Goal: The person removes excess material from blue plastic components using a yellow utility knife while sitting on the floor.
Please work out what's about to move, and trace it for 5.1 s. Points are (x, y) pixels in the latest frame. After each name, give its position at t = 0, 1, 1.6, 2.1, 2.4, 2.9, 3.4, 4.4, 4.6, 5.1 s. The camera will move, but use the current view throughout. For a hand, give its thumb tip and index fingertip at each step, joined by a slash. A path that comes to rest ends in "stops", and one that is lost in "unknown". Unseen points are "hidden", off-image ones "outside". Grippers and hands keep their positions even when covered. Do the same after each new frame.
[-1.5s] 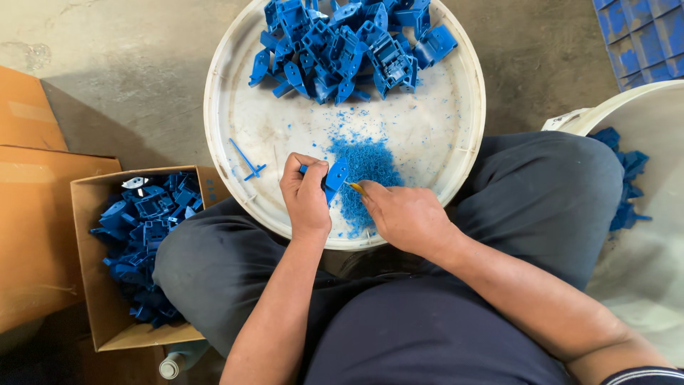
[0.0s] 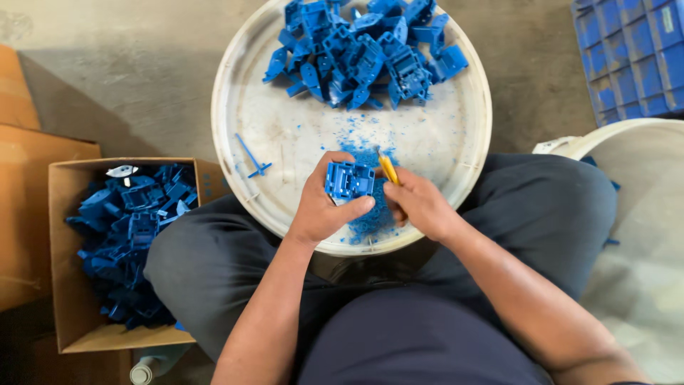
yellow utility knife: (388, 169) (367, 206) (366, 199) (367, 191) (371, 194) (370, 198) (371, 196) stops
blue plastic component: (349, 181) (350, 198) (348, 193) (347, 193) (342, 189) (348, 194) stops
left hand: (371, 205)/(355, 165) (374, 224)/(366, 191) (379, 209)/(362, 182) (383, 199)/(356, 179) (374, 204)/(352, 175) (379, 216)/(361, 178) (378, 213)/(360, 180) (377, 205)/(354, 174) stops
right hand: (386, 186)/(375, 179) (378, 212)/(376, 202) (381, 207)/(374, 193) (383, 201)/(374, 186) (380, 202)/(378, 193) (380, 204)/(381, 195) (380, 204)/(383, 193) (381, 193)/(383, 193) stops

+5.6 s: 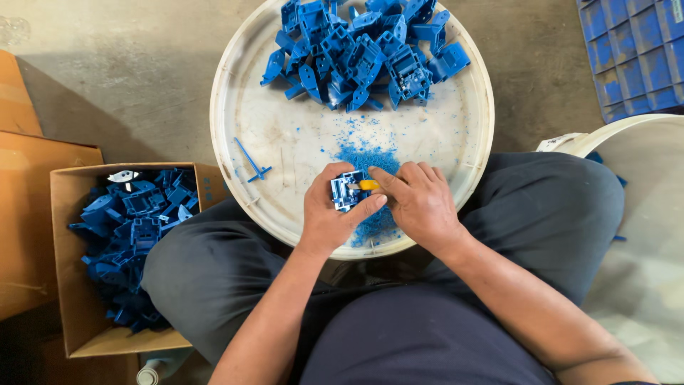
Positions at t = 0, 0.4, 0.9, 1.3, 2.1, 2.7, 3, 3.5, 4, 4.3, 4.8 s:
right hand: (386, 195)/(372, 170) (385, 189)/(385, 190) (384, 198)/(384, 199) (385, 200)/(381, 199) (384, 198)/(381, 191) (385, 197)/(381, 183) stops

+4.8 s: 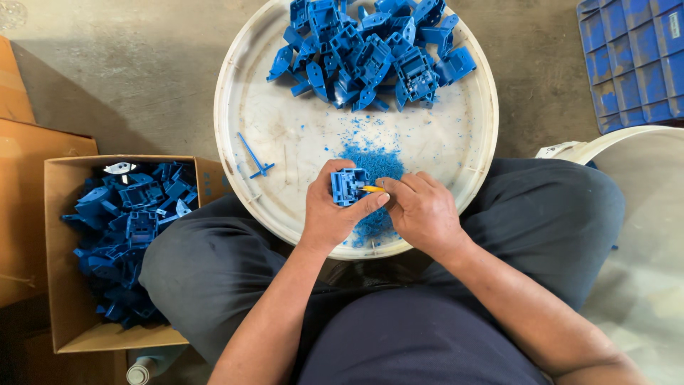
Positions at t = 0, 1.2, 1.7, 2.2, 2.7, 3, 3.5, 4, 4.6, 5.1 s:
yellow utility knife: (373, 189) hidden hidden (408, 182) (372, 204) (369, 200) (365, 201) stops
blue plastic component: (347, 187) (338, 138) (343, 153) (368, 167) (346, 198) (345, 196) stops
left hand: (383, 198)/(359, 172) (361, 162)/(349, 138) (358, 177)/(349, 153) (389, 194)/(377, 168) (365, 220)/(361, 184) (364, 220)/(360, 184) (364, 220)/(358, 186) (365, 214)/(356, 186) stops

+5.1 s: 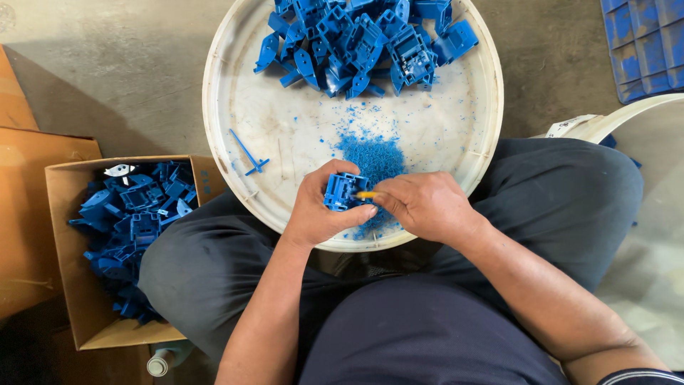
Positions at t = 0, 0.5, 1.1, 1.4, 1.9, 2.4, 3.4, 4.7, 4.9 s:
yellow utility knife: (367, 196) (367, 200) (370, 200) (371, 198) (370, 200) (369, 192) (372, 189) (387, 189) (400, 157)
left hand: (372, 213)/(360, 180) (370, 213)/(358, 179) (369, 219)/(359, 183) (369, 219)/(360, 182) (372, 218)/(361, 185) (376, 207)/(359, 175) (379, 199)/(354, 169) (381, 211)/(355, 172) (382, 216)/(355, 174)
right hand: (376, 198)/(378, 193) (377, 204)/(375, 195) (379, 207)/(379, 189) (378, 206)/(377, 189) (379, 205)/(375, 190) (380, 199)/(375, 187) (380, 195)/(378, 184) (398, 186)/(403, 207) (409, 169)/(408, 181)

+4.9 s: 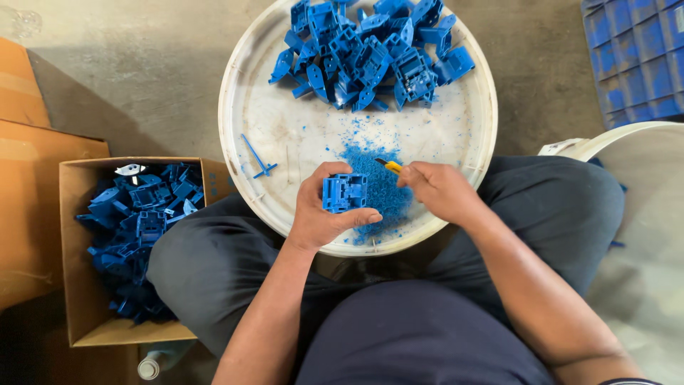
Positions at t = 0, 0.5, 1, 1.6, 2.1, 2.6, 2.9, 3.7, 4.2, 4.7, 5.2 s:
yellow utility knife: (393, 168) (421, 167) (403, 182) (410, 168) (410, 165) (389, 181) (390, 180) (394, 194) (393, 201) (407, 181) (400, 183)
blue plastic component: (344, 192) (347, 181) (361, 197) (358, 192) (372, 171) (351, 180) (353, 179) (372, 202) (375, 203) (382, 193) (378, 194)
left hand: (377, 219)/(353, 179) (356, 195)/(344, 159) (363, 209)/(362, 172) (366, 201)/(359, 164) (351, 164)/(346, 138) (348, 167)/(349, 157) (354, 173)/(350, 158) (370, 188)/(375, 183) (373, 190)/(377, 187) (360, 181)/(369, 178) (356, 171)/(365, 191)
right hand: (402, 179)/(401, 191) (415, 180)/(408, 187) (396, 197)/(390, 176) (396, 191)/(389, 160) (390, 184)/(387, 164) (385, 191)/(375, 168) (388, 187)/(376, 176) (368, 211)/(394, 197) (368, 211)/(397, 206) (380, 194)/(402, 188) (375, 208)/(400, 183)

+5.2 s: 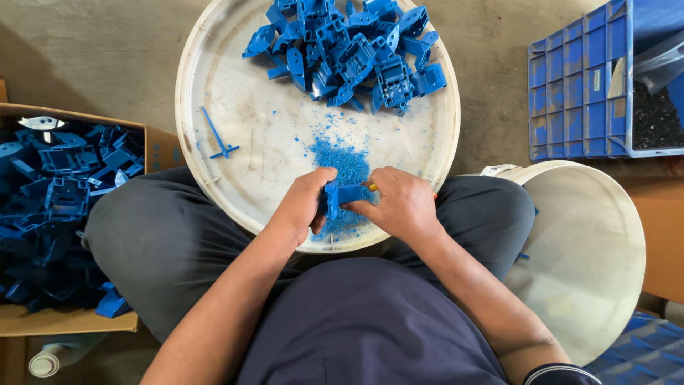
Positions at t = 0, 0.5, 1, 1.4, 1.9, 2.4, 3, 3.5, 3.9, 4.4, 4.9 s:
yellow utility knife: (373, 187) (373, 196) (370, 200) (382, 196) (427, 108) (438, 86) (387, 181) (367, 179) (358, 188) (384, 177) hidden
blue plastic component: (344, 196) (342, 198) (340, 196) (142, 164) (84, 134) stops
blue plastic component: (393, 82) (393, 82) (393, 82) (393, 82) (393, 82) (416, 82) (360, 170) (345, 193) (314, 182) (309, 174) (318, 203)
left hand: (330, 170)/(335, 191) (330, 170)/(335, 193) (327, 169)/(331, 191) (125, 173)/(108, 171) (288, 171)/(273, 152) (352, 180)/(338, 161) (342, 179)/(342, 159) (330, 194)/(338, 175) (313, 183)/(318, 167) (305, 175)/(307, 161) (324, 163)/(323, 167)
right hand: (345, 209)/(372, 187) (345, 210)/(374, 195) (345, 209)/(372, 206) (363, 202)/(375, 199) (404, 113)/(421, 103) (423, 86)/(439, 86) (368, 181)/(379, 174) (352, 185)/(355, 178) (350, 192)/(351, 187) (368, 181)/(363, 172) (344, 201)/(335, 192)

